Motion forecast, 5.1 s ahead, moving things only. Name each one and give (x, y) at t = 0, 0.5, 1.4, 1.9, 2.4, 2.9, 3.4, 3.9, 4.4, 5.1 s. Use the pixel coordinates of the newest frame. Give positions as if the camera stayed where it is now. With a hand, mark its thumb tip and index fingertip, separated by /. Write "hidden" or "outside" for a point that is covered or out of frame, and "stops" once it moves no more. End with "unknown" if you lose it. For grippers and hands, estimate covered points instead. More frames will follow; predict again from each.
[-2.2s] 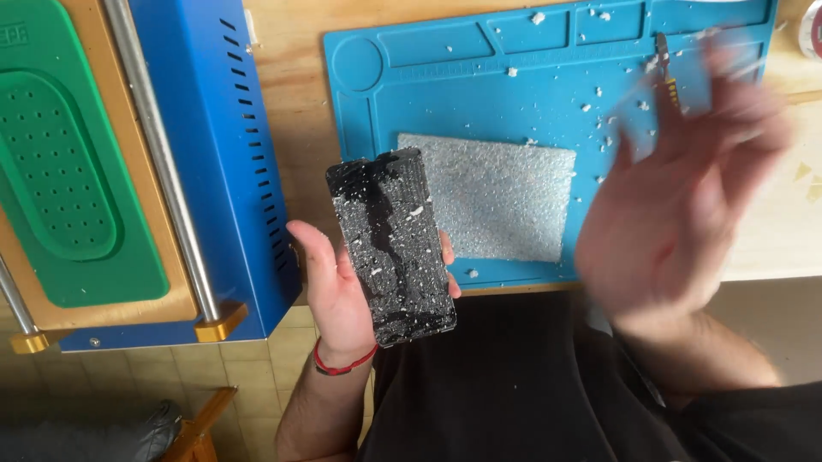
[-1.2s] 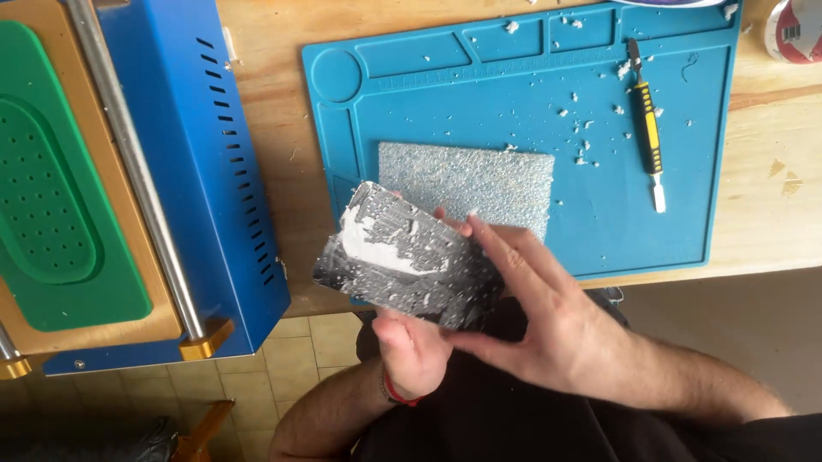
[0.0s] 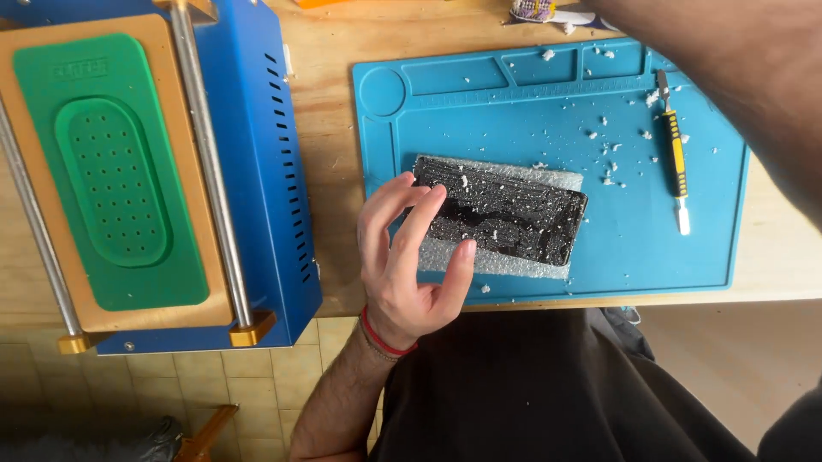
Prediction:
clear bottle with green and orange label: hidden outside (622, 339) (618, 342) (573, 332) (626, 273) (610, 233) (520, 211) (611, 241) (600, 261)
red bottle cap: hidden outside (591, 380) (601, 424) (523, 353) (422, 340) (387, 269) (375, 264) (385, 262) (380, 241)
left hand: (464, 239)/(439, 195) (468, 237)/(437, 195) (621, 440)/(634, 318) (635, 424)/(629, 399) (599, 451)/(502, 297) (447, 322)/(447, 293) (382, 278)/(410, 275) (365, 270)/(400, 271) (378, 269)/(408, 270) (369, 258)/(384, 221)

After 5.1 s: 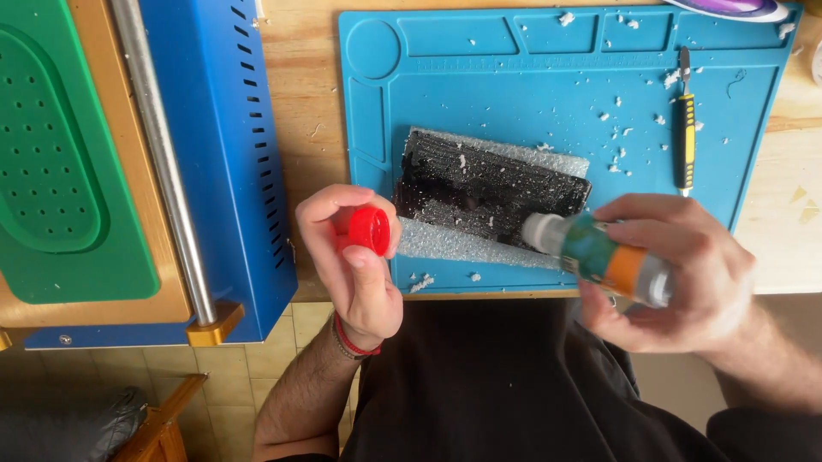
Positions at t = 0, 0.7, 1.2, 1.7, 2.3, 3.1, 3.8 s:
clear bottle with green and orange label: (604, 258) (642, 270) (582, 301) (588, 237) (617, 252) (613, 276) (607, 292)
red bottle cap: (367, 230) (500, 278) (544, 278) (737, 261) (735, 254) (785, 270) (662, 281)
left hand: (355, 251)/(371, 204) (537, 314)/(506, 240) (520, 277)/(519, 203) (582, 299)/(492, 183) (654, 307)/(622, 216) (657, 310)/(658, 247) (658, 351)/(637, 247)
right hand: (579, 276)/(611, 223) (633, 308)/(671, 244) (611, 333)/(579, 268) (577, 294)/(630, 228) (693, 258)/(715, 231) (730, 297)/(794, 241) (676, 303)/(666, 272)

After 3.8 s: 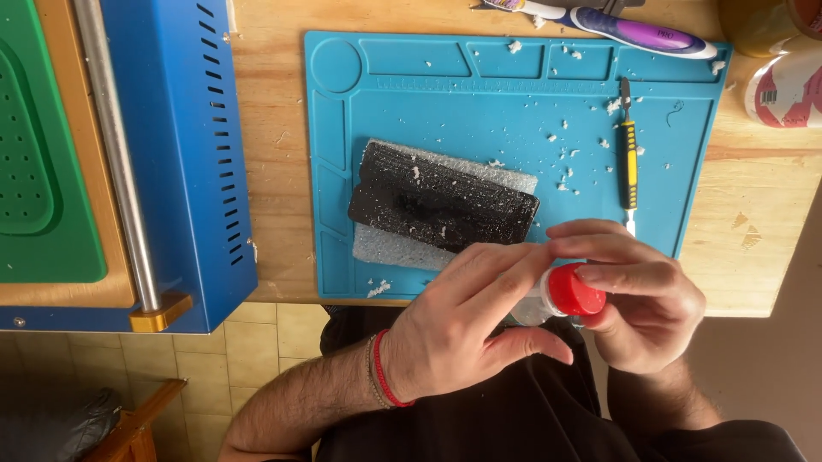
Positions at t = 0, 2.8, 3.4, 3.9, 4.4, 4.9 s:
black phone screen with glue residue: (443, 201) (443, 201) (453, 204) (460, 200) (456, 201) (462, 205)
left hand: (574, 356)/(554, 255) outside (440, 273)/(355, 157) (421, 238)/(355, 151) (432, 254)/(357, 159) (447, 272)/(376, 176)
right hand: (597, 312)/(592, 283) (665, 207)/(652, 223) (521, 254)/(553, 185) (477, 268)/(491, 162) (471, 309)/(492, 202) (442, 311)/(451, 207)

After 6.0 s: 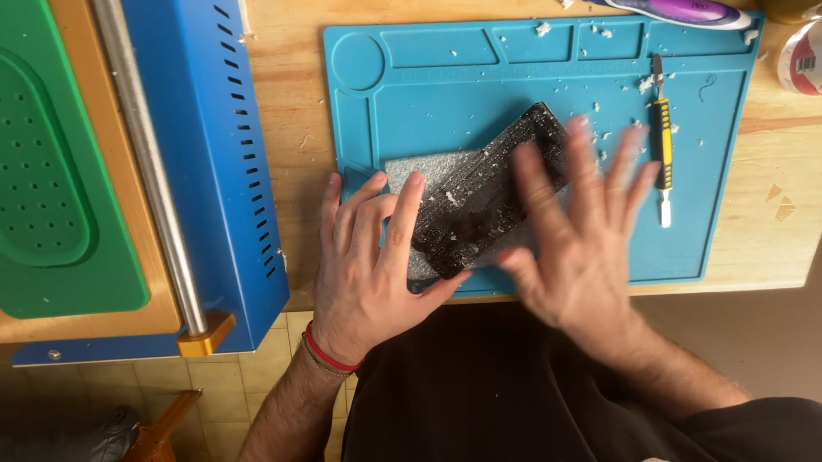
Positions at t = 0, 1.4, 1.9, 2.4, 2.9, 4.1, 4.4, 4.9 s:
black phone screen with glue residue: (492, 191) (507, 196) (505, 185) (504, 186) (505, 185) (494, 199) (507, 196) (506, 216)
yellow and black metal pry tool: (661, 142) (661, 142) (661, 142) (661, 142) (661, 142) (661, 142) (681, 139) (717, 174)
left hand: (475, 268)/(415, 180) (480, 274)/(418, 176) (481, 268)/(420, 175) (477, 266)/(420, 178) (475, 267)/(420, 178) (423, 274)/(393, 175) (516, 233)/(497, 142) (472, 247)/(532, 156)
right hand: (489, 277)/(509, 165) (498, 257)/(511, 131) (535, 270)/(547, 157) (523, 297)/(522, 196) (665, 179)/(663, 189) (678, 153)/(702, 144) (682, 147)/(689, 145) (698, 204)/(708, 164)

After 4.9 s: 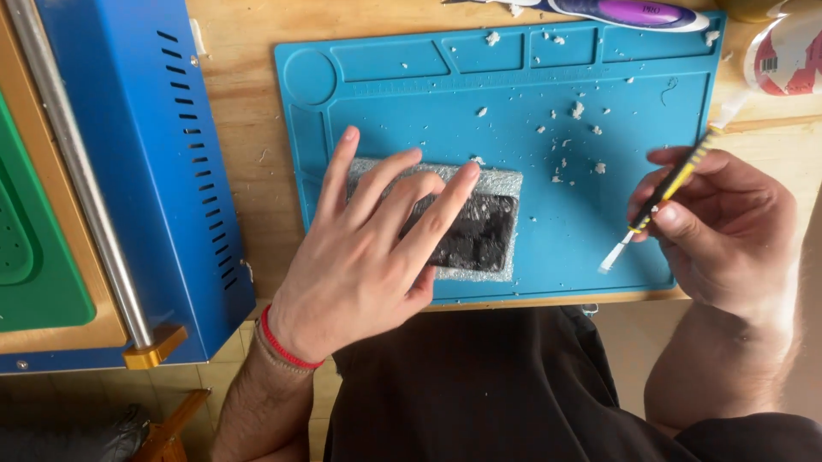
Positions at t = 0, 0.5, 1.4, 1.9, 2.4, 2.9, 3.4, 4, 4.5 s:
black phone screen with glue residue: (433, 230) (433, 213) (430, 217) (450, 219) stops
yellow and black metal pry tool: (673, 181) (621, 208) (638, 211) (621, 155) (609, 157) (582, 185) (572, 190) (565, 192) (577, 176)
grey-white foam pad: (432, 221) (432, 221) (432, 221) (455, 222) (453, 216) stops
left hand: (428, 256)/(470, 167) (470, 253)/(452, 159) (455, 259)/(420, 174) (465, 263)/(407, 195) (457, 261)/(412, 206) stops
right hand: (660, 211)/(670, 169) (612, 208)/(617, 196) (625, 217)/(629, 205) (551, 165)/(564, 162) (527, 169)/(548, 174) (505, 189)/(522, 189) (498, 191)/(514, 191) (507, 180)/(523, 182) (509, 174)/(529, 177)

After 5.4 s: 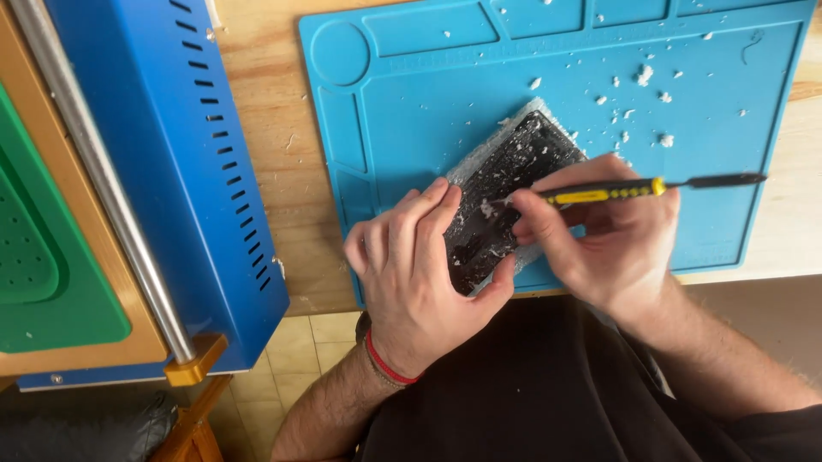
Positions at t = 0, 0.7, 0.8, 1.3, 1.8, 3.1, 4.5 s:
yellow and black metal pry tool: (600, 193) (627, 179) (642, 161) (653, 154) (678, 139) (681, 176) (717, 169)
right hand: (533, 179)/(553, 176) (536, 175)/(556, 178) (552, 158)/(573, 160) (549, 155)/(572, 156) (562, 145)/(585, 150) (553, 188)/(568, 186) (589, 171)/(609, 176)

